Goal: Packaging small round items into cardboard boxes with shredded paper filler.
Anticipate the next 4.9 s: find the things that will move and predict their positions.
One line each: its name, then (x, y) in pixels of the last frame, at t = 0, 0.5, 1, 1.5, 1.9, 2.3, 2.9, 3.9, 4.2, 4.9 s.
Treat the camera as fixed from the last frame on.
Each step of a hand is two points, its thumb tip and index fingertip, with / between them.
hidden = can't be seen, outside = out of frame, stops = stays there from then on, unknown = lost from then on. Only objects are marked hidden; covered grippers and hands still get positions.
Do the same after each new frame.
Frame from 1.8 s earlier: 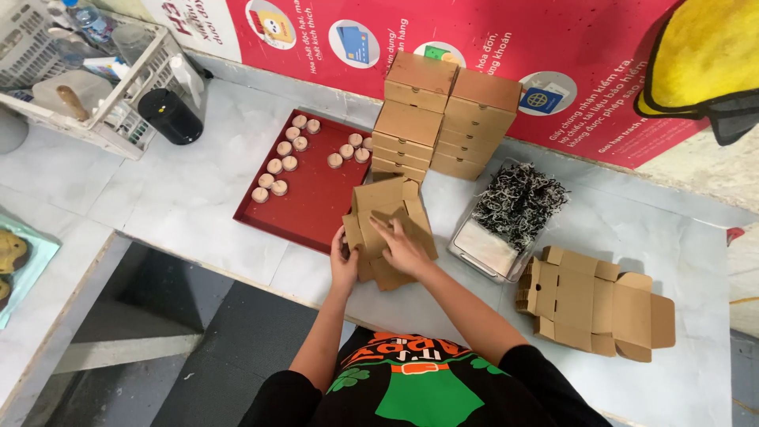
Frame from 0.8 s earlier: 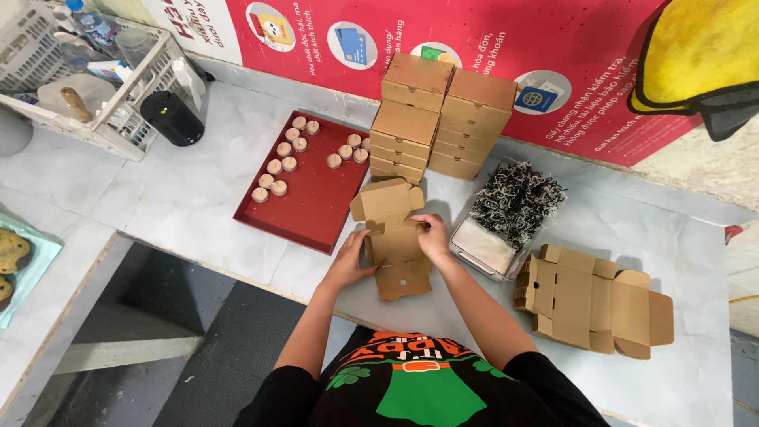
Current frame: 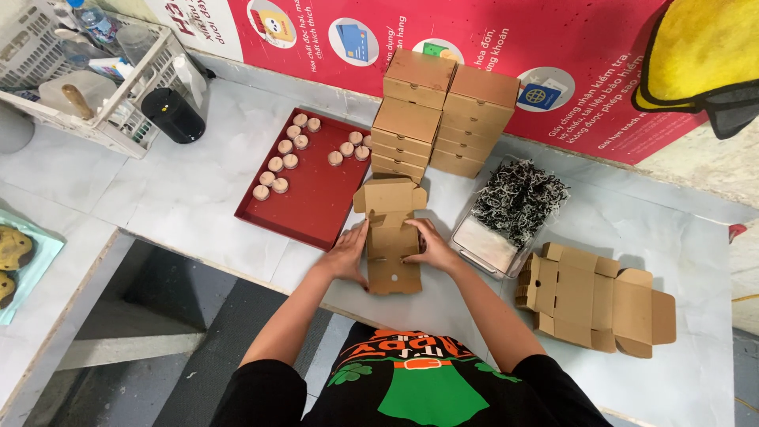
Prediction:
folding cardboard box: (391, 235) (389, 223) (390, 222) (391, 223) (389, 224) (387, 215) (385, 215) (413, 187) (417, 209) (382, 210)
left hand: (367, 291)/(366, 218) (373, 263)/(366, 223) (376, 265)/(374, 254) (380, 270)/(370, 230) (383, 269)/(365, 224) (368, 246)/(353, 220) (359, 255)/(350, 232) (374, 215)/(379, 207) (382, 211)/(390, 207) (362, 215)/(348, 201)
right hand: (404, 263)/(404, 221) (410, 240)/(410, 217) (402, 260)/(404, 256) (412, 224)/(413, 228) (411, 213)/(406, 212) (405, 216)/(414, 201) (404, 260)/(426, 225) (442, 208)/(447, 197) (448, 204)/(434, 204) (491, 238)/(494, 226)

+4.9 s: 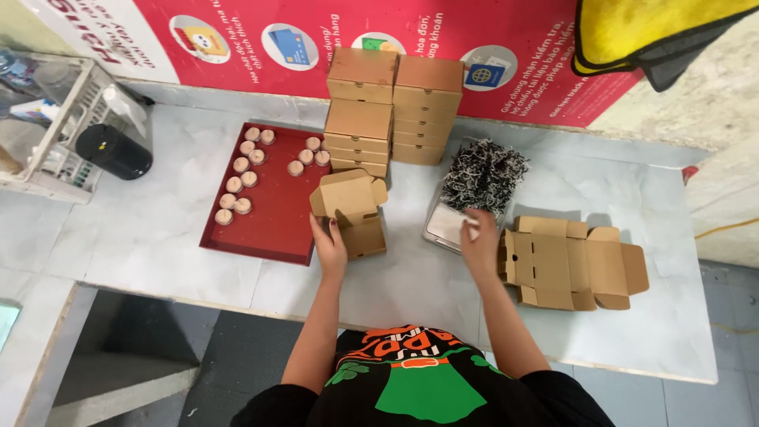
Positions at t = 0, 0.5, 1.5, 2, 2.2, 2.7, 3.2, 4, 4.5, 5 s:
tuft of shredded paper: hidden hidden (533, 162) (545, 146) (510, 170) (363, 236) (369, 245) (361, 242) stops
left hand: (332, 222)/(316, 210) (408, 214)/(408, 194) (487, 209)/(475, 155) (472, 215)/(476, 202) (462, 219)/(464, 189) (353, 237)/(355, 228) (370, 252)/(370, 238) (366, 247)/(371, 227) (465, 205)/(465, 169) (460, 197)/(467, 193)
right hand: (464, 223)/(465, 211) (491, 183)/(494, 180) (531, 163)/(527, 161) (541, 151)/(539, 148) (510, 170)/(505, 167) (379, 236)/(377, 230) (429, 231)/(422, 225) (496, 176)/(495, 164) (493, 184)/(495, 179) (520, 181)/(515, 177)

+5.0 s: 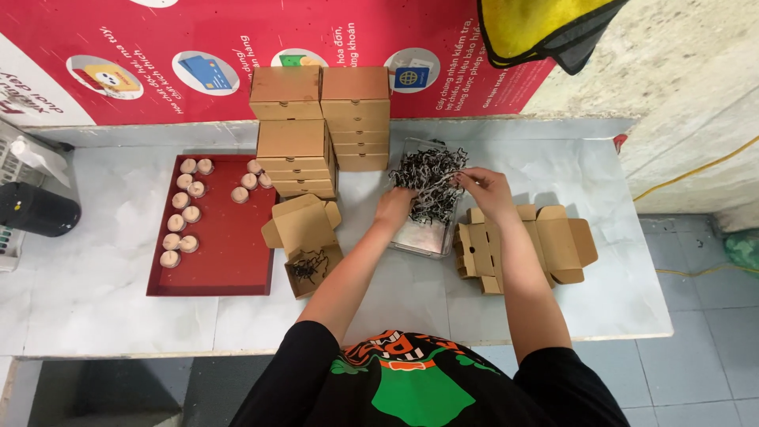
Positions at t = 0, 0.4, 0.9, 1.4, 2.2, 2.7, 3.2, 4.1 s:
left hand: (410, 200)/(416, 196) (435, 185)/(434, 156) (416, 191)/(419, 184) (373, 182)/(379, 171) (391, 210)/(396, 207) (311, 248)/(306, 257) (325, 279)/(324, 269) (440, 212)/(445, 196)
right hand: (460, 179)/(455, 176) (454, 187)/(449, 183) (464, 187)/(459, 181) (463, 194)/(458, 187) (465, 192)/(462, 184) (485, 184)/(485, 177) (445, 211)/(440, 200) (456, 199)/(458, 194)

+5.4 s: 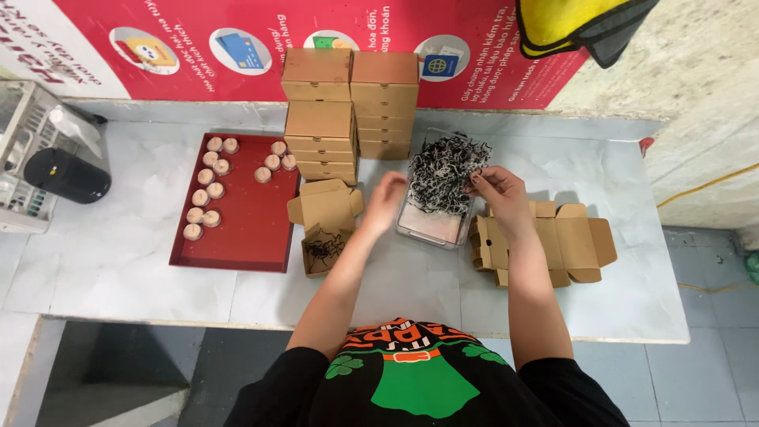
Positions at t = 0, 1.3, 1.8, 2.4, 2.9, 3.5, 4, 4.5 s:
tuft of shredded paper: hidden hidden hidden hidden hidden (464, 139) (475, 124) (482, 120)
left hand: (402, 183)/(405, 181) (381, 193)/(386, 193) (433, 208)/(428, 204) (438, 206)/(436, 188) (441, 206)/(435, 194) (450, 181)/(431, 155) (441, 184)/(444, 183) (439, 176)/(433, 147)
right hand: (476, 179)/(474, 176) (403, 211)/(399, 200) (437, 165)/(432, 148) (441, 179)/(442, 163) (451, 162)/(450, 154) (474, 143)/(471, 139) (496, 128)/(494, 122) (502, 120)/(500, 114)

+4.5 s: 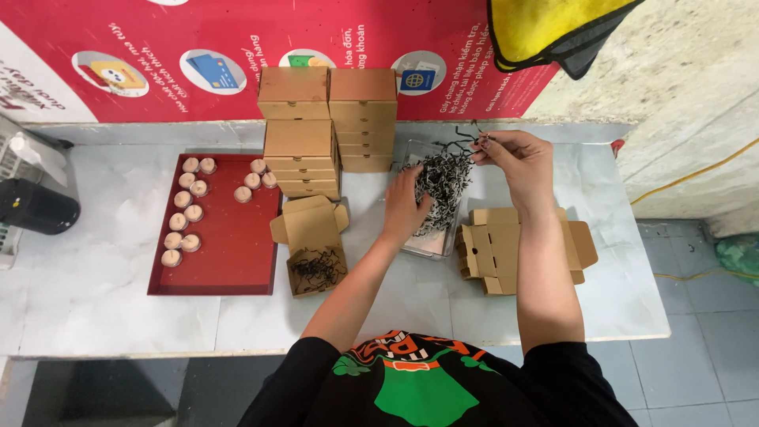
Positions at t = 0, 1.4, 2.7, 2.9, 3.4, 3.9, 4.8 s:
tuft of shredded paper: (466, 140) (397, 207) (300, 266) (313, 275) hidden hidden hidden
left hand: (426, 194)/(419, 166) (376, 223)/(373, 219) (258, 254)/(260, 246) (269, 251)/(270, 242) (402, 214)/(404, 205) (418, 232)/(417, 219) (432, 221)/(418, 203)
right hand: (487, 142)/(484, 136) (415, 207)/(410, 202) (324, 263)/(316, 256) (341, 261)/(329, 252) (440, 202)/(435, 196) (414, 192)/(416, 180) (465, 169)/(461, 165)

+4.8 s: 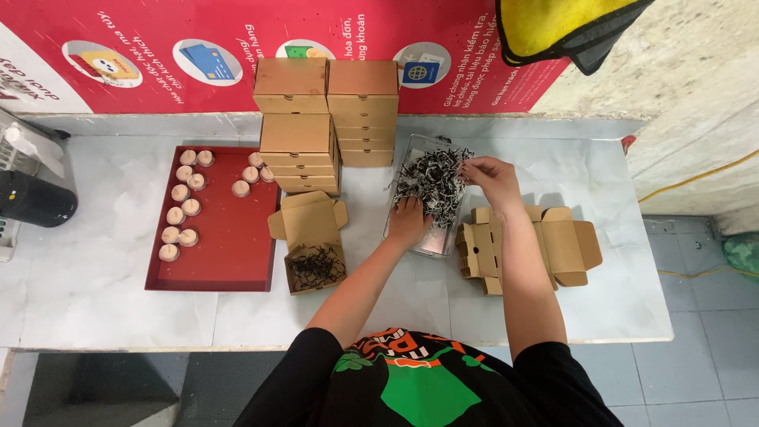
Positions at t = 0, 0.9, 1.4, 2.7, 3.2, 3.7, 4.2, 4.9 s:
tuft of shredded paper: (461, 167) (451, 179) (358, 187) (310, 262) (305, 264) (297, 257) (310, 262) (314, 262)
left hand: (432, 218)/(418, 198) (438, 186)/(442, 175) (345, 183)/(353, 175) (300, 270)/(303, 256) (293, 261)/(300, 254) (274, 254)/(279, 244) (300, 279)/(295, 252) (307, 263)/(307, 257)
right hand: (466, 166)/(462, 162) (470, 181)/(463, 178) (459, 187)/(455, 182) (423, 197)/(422, 183) (319, 272)/(309, 246) (324, 264)/(319, 260) (325, 254)/(319, 251) (322, 254)/(321, 252)

